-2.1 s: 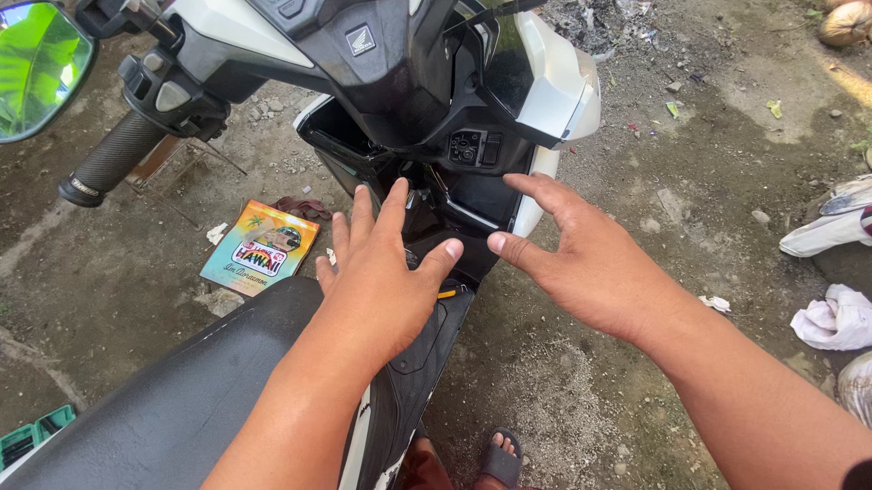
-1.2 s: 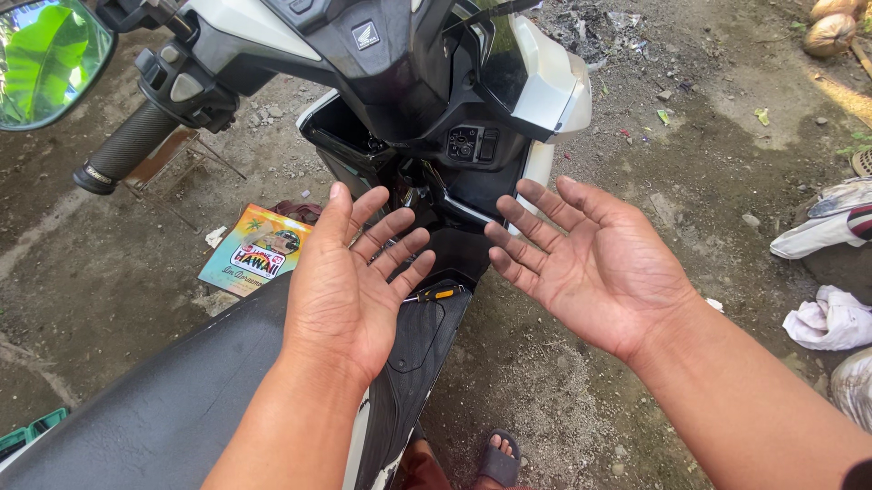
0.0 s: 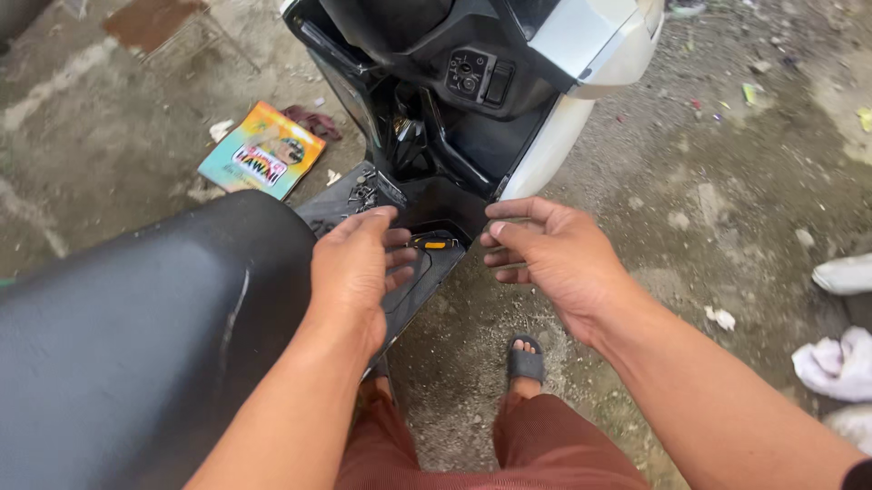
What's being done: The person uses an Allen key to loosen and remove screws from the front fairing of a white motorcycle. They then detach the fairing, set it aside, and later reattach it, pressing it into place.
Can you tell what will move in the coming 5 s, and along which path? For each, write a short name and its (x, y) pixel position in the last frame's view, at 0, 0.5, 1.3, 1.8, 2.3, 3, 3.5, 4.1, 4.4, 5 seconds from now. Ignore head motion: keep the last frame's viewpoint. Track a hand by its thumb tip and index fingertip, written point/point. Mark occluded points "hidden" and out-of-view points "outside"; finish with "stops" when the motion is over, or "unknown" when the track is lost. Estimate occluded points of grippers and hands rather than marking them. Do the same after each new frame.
black and yellow screwdriver: (431, 244) (431, 244) (431, 244) (427, 229) (410, 254) (391, 254) (442, 253) hidden hidden hidden
silver Allen key: hidden hidden hidden hidden (423, 235) (431, 247) (436, 200) outside outside outside
left hand: (384, 213)/(396, 212) (447, 242)/(456, 240) (433, 252)/(437, 250) (429, 268)/(433, 264) (429, 265)/(412, 265) (420, 262)/(403, 262) (427, 240)/(439, 235) outside outside outside
right hand: (498, 225)/(487, 215) (515, 257)/(504, 241) (474, 271)/(464, 256) (456, 243)/(454, 211) (437, 257)/(427, 243) (438, 253)/(438, 253) (437, 235)/(431, 235) outside outside outside

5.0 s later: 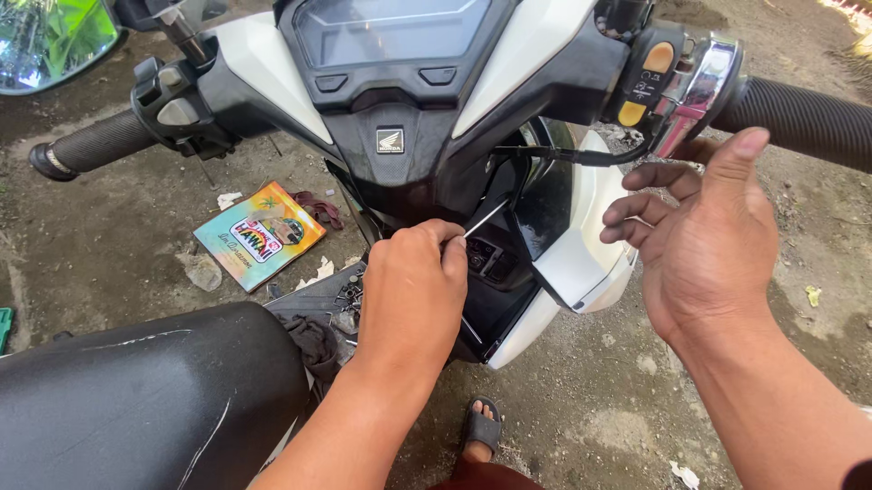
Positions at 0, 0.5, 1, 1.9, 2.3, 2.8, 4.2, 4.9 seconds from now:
left hand: (458, 236)/(459, 234) (465, 235)/(466, 234) (467, 243)/(469, 238) (457, 216)/(474, 243) (468, 223)/(460, 230) (446, 202)/(463, 225) (452, 211)/(435, 247) (462, 248)/(443, 256)
right hand: (761, 129)/(661, 158) (669, 168)/(585, 203) (553, 198)/(523, 231) (482, 229)/(468, 238) (487, 215)/(478, 222) (481, 207)/(461, 221) (486, 216)/(470, 221) (489, 214)/(475, 221)

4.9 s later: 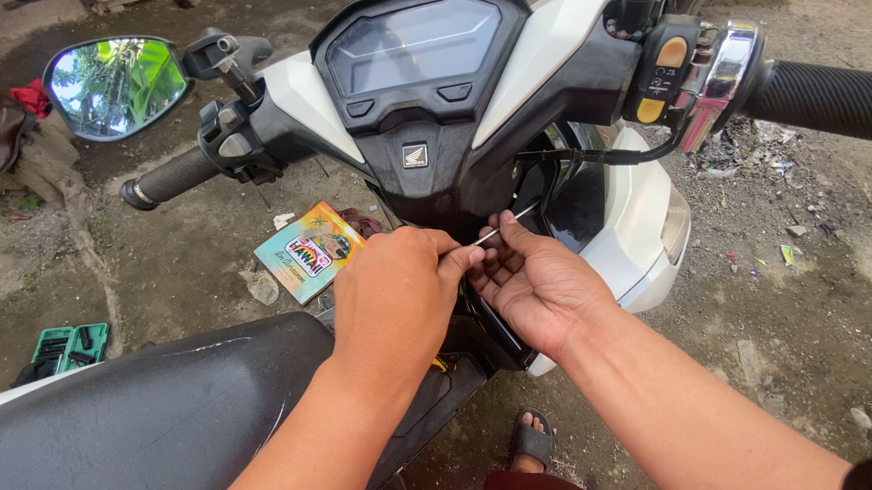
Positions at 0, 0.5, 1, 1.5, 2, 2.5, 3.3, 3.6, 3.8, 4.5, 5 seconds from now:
left hand: (477, 249)/(461, 258) (478, 237)/(465, 260) (490, 223)/(490, 264) (505, 265)/(468, 248) (495, 199)/(465, 235) (480, 202)/(491, 249) (481, 241)/(457, 253) (473, 218)/(458, 241) (475, 215)/(470, 252) (463, 260)/(466, 238) (476, 260)/(462, 262)
right hand: (509, 214)/(495, 222) (505, 209)/(493, 219) (509, 207)/(495, 211) (512, 215)/(497, 222) (510, 203)/(497, 209) (516, 192)/(491, 210) (505, 205)/(493, 218) (513, 207)/(495, 220) (507, 208)/(493, 207) (503, 214)/(490, 212) (503, 219)/(490, 219)

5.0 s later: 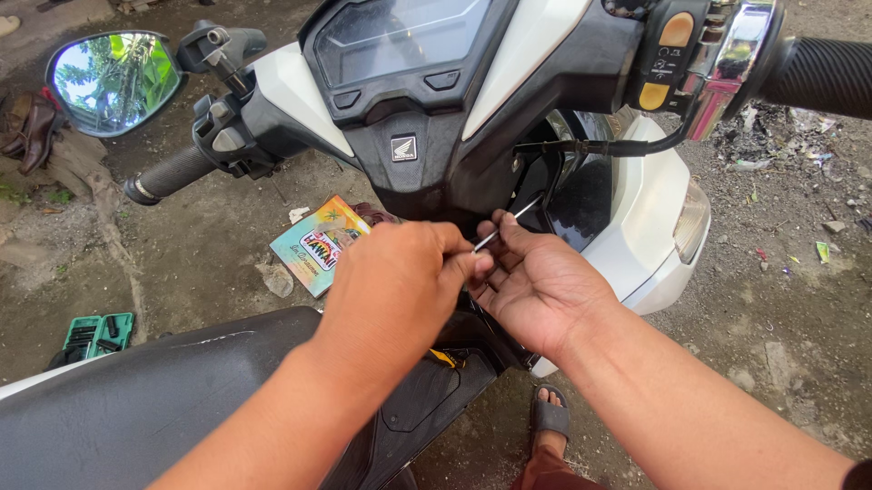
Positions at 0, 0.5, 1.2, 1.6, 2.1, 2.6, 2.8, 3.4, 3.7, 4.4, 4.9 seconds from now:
silver Allen key: (500, 229) (507, 224) (510, 211) (504, 218) (506, 221) (508, 218) (507, 221) (506, 210) (507, 209) (501, 220) (508, 221)
left hand: (477, 261)/(463, 263) (466, 221)/(482, 250) (485, 224)/(488, 270) (496, 242)/(453, 243) (485, 194)/(483, 246) (485, 222)/(468, 230) (513, 240)/(484, 245) (486, 197)/(483, 229) (471, 224)/(459, 238) (489, 255)/(476, 187) (488, 241)/(489, 225)
right hand: (510, 216)/(497, 216) (523, 199)/(501, 208) (522, 187)/(503, 198) (520, 205)/(506, 211) (523, 198)/(503, 206) (520, 190)/(513, 214) (522, 190)/(514, 206) (533, 175)/(509, 203) (521, 184)/(512, 205) (519, 193)/(515, 211) (518, 194)/(513, 216)

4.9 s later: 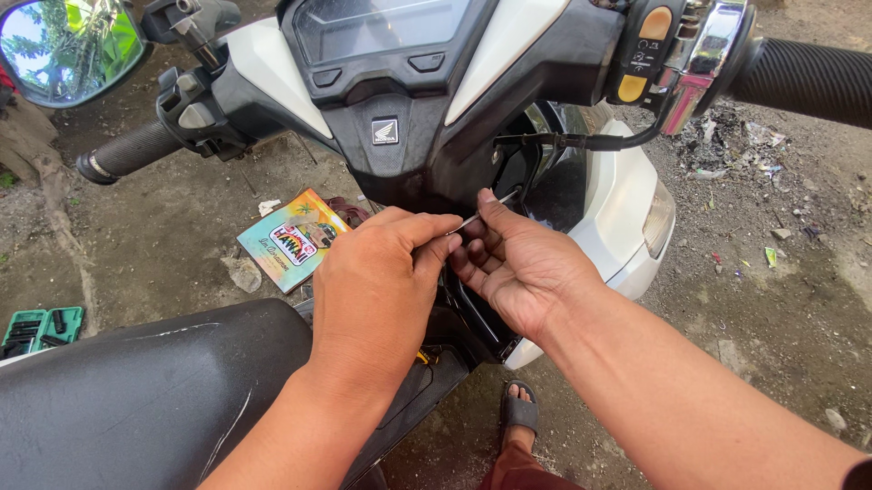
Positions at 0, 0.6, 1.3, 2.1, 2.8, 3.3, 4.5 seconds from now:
left hand: (454, 235)/(456, 220) (454, 215)/(450, 230) (445, 220)/(446, 229) (433, 224)/(433, 221) (423, 215)/(434, 229) (403, 217)/(431, 225) (416, 220)/(457, 234)
right hand: (486, 191)/(481, 212) (484, 204)/(469, 218) (479, 201)/(469, 217) (513, 220)/(514, 184) (514, 236)/(518, 180) (514, 238)/(515, 180) (510, 245)/(526, 192)

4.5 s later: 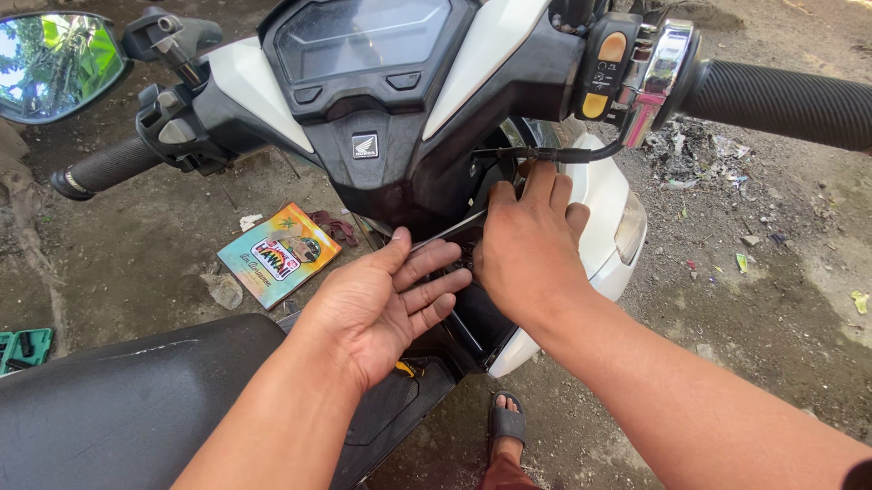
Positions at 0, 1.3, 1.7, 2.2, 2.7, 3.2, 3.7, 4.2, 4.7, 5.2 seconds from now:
silver Allen key: (450, 230) (449, 217) (442, 227) (454, 221) (465, 224) (466, 252) (498, 263) (473, 255) (467, 239) (451, 233)
left hand: (402, 229)/(443, 242) (404, 224)/(444, 274) (401, 231)/(458, 254) (424, 226)/(465, 269) (439, 244)/(436, 300) (428, 267)/(449, 309) (477, 236)/(486, 183) (452, 240)/(467, 213) (438, 267)/(451, 257) (401, 234)/(424, 234)
right hand: (493, 252)/(507, 201) (480, 229)/(497, 178) (482, 231)/(493, 184) (478, 231)/(477, 201) (455, 231)/(445, 257) (460, 261)/(458, 289) (495, 261)/(492, 292) (476, 257)/(469, 278) (455, 242)/(452, 265) (448, 232)/(431, 249)

